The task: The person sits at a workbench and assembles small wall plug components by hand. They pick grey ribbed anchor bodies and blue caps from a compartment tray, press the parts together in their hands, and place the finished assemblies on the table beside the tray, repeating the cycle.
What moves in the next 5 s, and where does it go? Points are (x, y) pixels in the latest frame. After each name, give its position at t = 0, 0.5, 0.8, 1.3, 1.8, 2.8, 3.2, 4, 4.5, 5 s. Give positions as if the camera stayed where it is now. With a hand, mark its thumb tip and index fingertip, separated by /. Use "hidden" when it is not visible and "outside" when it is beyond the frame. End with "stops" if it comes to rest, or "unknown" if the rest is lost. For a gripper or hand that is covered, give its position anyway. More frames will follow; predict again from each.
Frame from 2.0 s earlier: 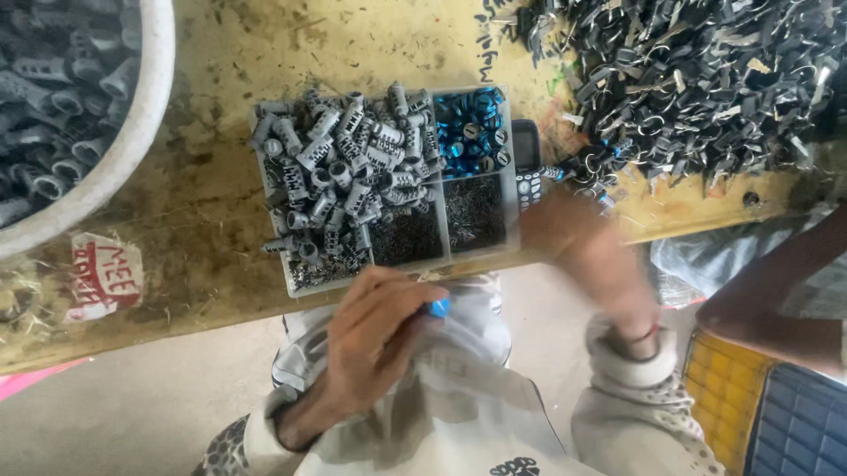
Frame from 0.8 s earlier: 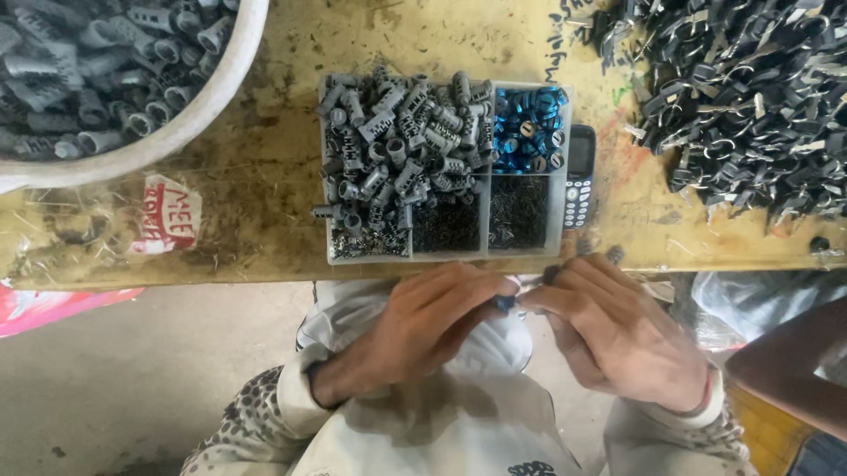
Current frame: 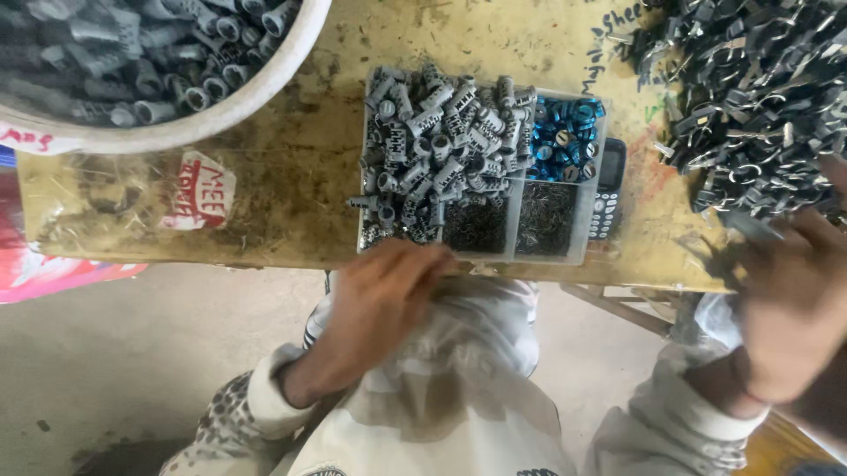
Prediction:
bunch of keys with blue-capped cylinders: (731, 251) (669, 209) stops
left hand: (450, 274)/(448, 253) (382, 261)/(396, 245) (373, 266)/(393, 237) (384, 261)/(396, 227) (418, 260)/(412, 241) (466, 293)/(485, 275) (466, 298)/(472, 281) (477, 285)/(491, 274) (470, 293)/(478, 277) (453, 360)/(460, 347)
right hand: (740, 241)/(803, 191) (500, 242)/(499, 223) (500, 239)/(500, 225) (508, 238)/(506, 230) (503, 239)/(501, 225) (489, 282)/(485, 276) (502, 286)/(498, 273) (495, 295)/(510, 284) (493, 292)/(506, 280) (472, 295)/(472, 265)

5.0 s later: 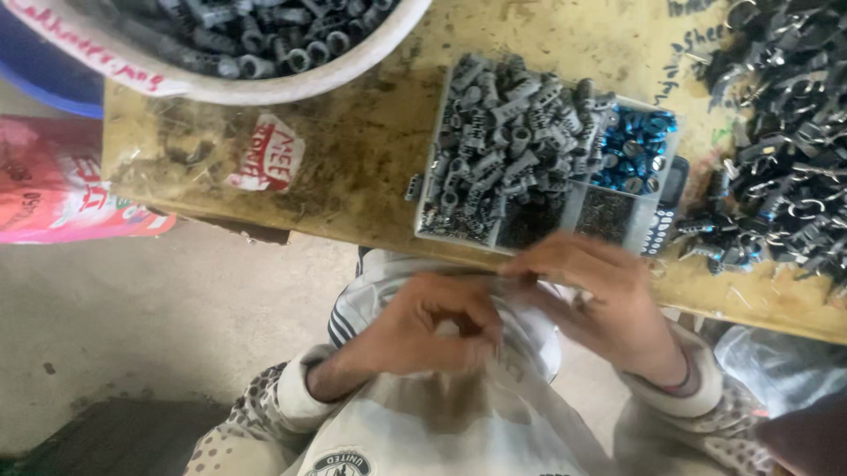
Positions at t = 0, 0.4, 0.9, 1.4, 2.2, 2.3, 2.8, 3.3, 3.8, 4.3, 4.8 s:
grey slotted cylinder: (413, 186) (471, 246) (529, 305) (524, 285) (530, 293) (519, 287) (530, 290) (541, 293) (530, 305) (518, 317) (525, 324)
shiny blue cap: hidden hidden hidden hidden hidden hidden hidden (553, 301) (539, 311) (525, 320) (531, 328)
left hand: (488, 353)/(495, 342) (501, 407)/(504, 399) (502, 337)/(509, 328) (506, 304)/(503, 296) (528, 319)/(524, 277) (513, 302)/(524, 279) (510, 312)/(526, 297) (505, 316)/(520, 300) (486, 322)/(522, 304) (518, 333)/(533, 303) (521, 338)/(540, 310)
right hand: (512, 293)/(517, 263) (404, 207)/(403, 189) (537, 304)/(533, 276) (534, 291)/(532, 265) (514, 300)/(531, 265) (513, 317)/(525, 272) (637, 195)/(631, 175) (569, 305)/(555, 290) (523, 314)/(535, 273) (646, 281)/(634, 258) (682, 245)/(688, 217)

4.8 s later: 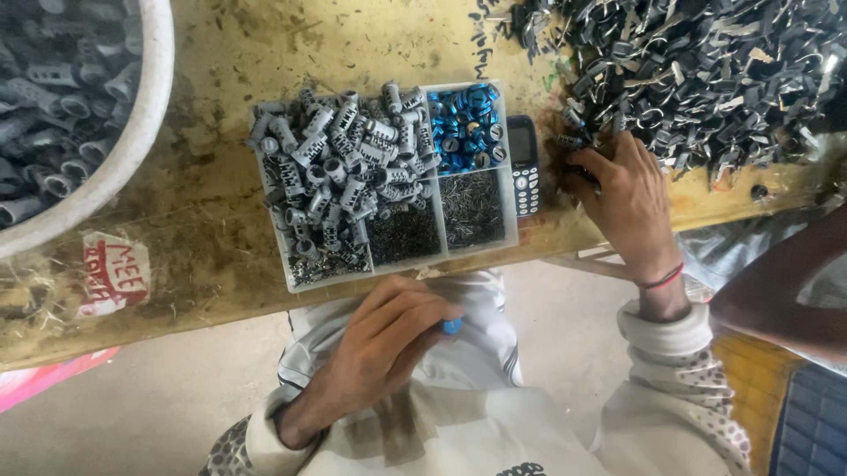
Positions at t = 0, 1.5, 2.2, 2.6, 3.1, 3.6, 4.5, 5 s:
bunch of keys with blue-capped cylinders: (586, 156) (566, 254) (647, 212) (613, 178) stops
grey slotted cylinder: (445, 325) (480, 306) hidden hidden hidden hidden hidden hidden
shiny blue cap: (453, 325) (489, 304) hidden hidden hidden hidden hidden hidden
left hand: (451, 337)/(453, 307) (453, 334)/(475, 283) (455, 302)/(459, 255) (324, 283)/(324, 265) (307, 295)/(324, 260) (337, 284)/(327, 275) (419, 274)/(424, 261) (434, 296)/(443, 270)
right hand: (578, 183)/(573, 156) (532, 277)/(538, 243) (707, 167)/(695, 115) (467, 263)/(464, 250) (449, 250)/(422, 228) (446, 242)/(443, 231) (459, 275)/(450, 275) (457, 292)/(447, 279)

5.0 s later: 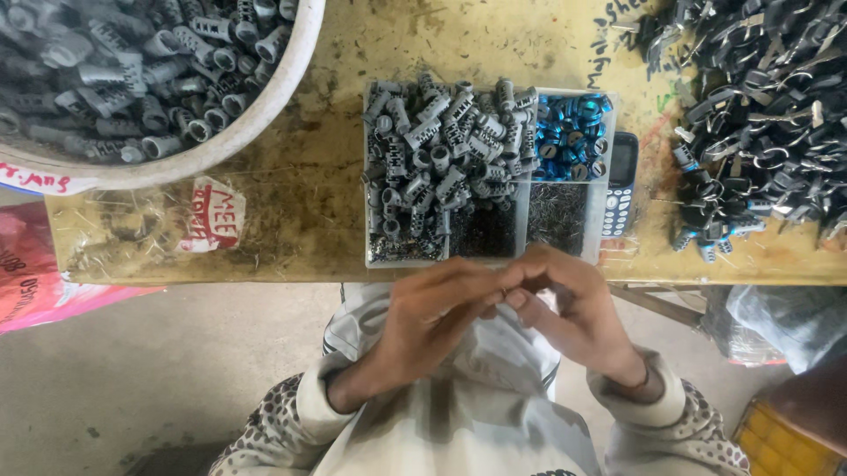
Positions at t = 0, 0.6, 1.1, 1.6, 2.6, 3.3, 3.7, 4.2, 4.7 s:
grey slotted cylinder: hidden hidden hidden hidden hidden (516, 283) (516, 294) (501, 291) (502, 295)
left hand: (493, 298)/(511, 275) (483, 296)/(490, 281) (485, 302)/(492, 290) (493, 281)/(502, 275) (489, 316)/(496, 304) (486, 302)/(492, 299) (494, 310)/(491, 307) (488, 307)/(480, 306) (486, 300)/(477, 299)
right hand: (516, 299)/(509, 284) (562, 246)/(564, 234) (566, 235)/(568, 224) (514, 285)/(527, 272) (506, 321)/(510, 302) (528, 289)/(523, 267) (510, 299)/(517, 264) (515, 300)/(507, 277) (511, 297)/(510, 276)

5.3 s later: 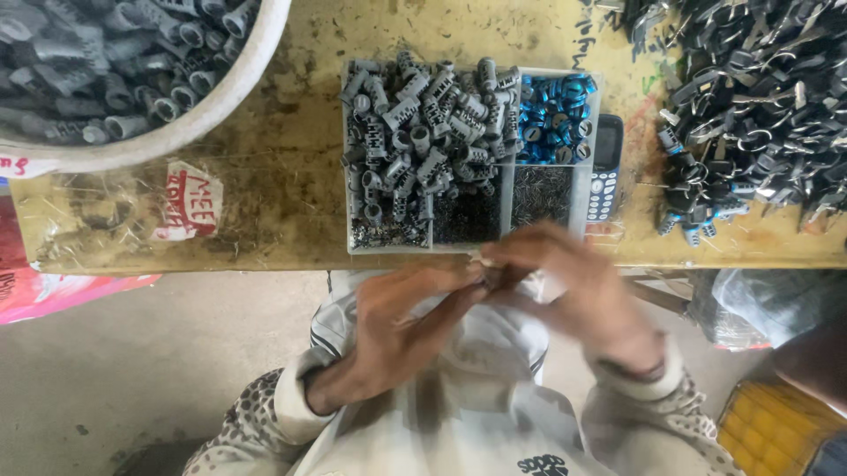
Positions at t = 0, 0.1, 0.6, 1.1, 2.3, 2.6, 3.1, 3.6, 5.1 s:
bunch of keys with blue-capped cylinders: (695, 201) (695, 201) (695, 201) (695, 201) (690, 279) (604, 267) (574, 283) (668, 193) (668, 193)
grey slotted cylinder: (488, 276) (490, 277) (498, 277) (505, 278) (496, 306) (522, 305) hidden hidden hidden
shiny blue cap: hidden hidden hidden (510, 277) (506, 308) (529, 305) hidden hidden hidden
left hand: (474, 295)/(477, 275) (473, 295)/(478, 279) (487, 306)/(489, 296) (484, 308)/(490, 294) (499, 319)/(516, 289) (512, 316)/(530, 283) (530, 347)/(549, 311) (438, 278)/(448, 246) (372, 256)/(388, 240)
right hand: (489, 304)/(491, 258) (534, 187)/(544, 183) (597, 97)/(600, 97) (520, 286)/(519, 272) (742, 312)/(735, 296) (577, 312)/(571, 281) (572, 335)/(536, 290) (728, 239)/(745, 200) (506, 226)/(501, 212)

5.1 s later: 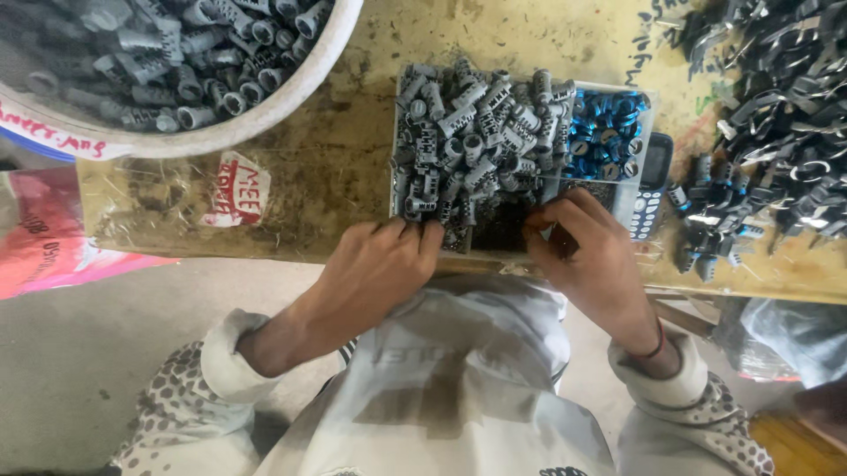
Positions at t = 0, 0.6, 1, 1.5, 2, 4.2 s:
left hand: (402, 255)/(419, 240) (464, 268)/(465, 240) (509, 278)/(514, 238) (511, 283)/(522, 266) (499, 284)/(506, 268) (526, 279)/(536, 263)
right hand: (538, 236)/(536, 222) (537, 233)/(533, 231) (546, 267)/(533, 264) (537, 274)/(524, 272) (529, 270)/(521, 246) (547, 229)/(550, 218)

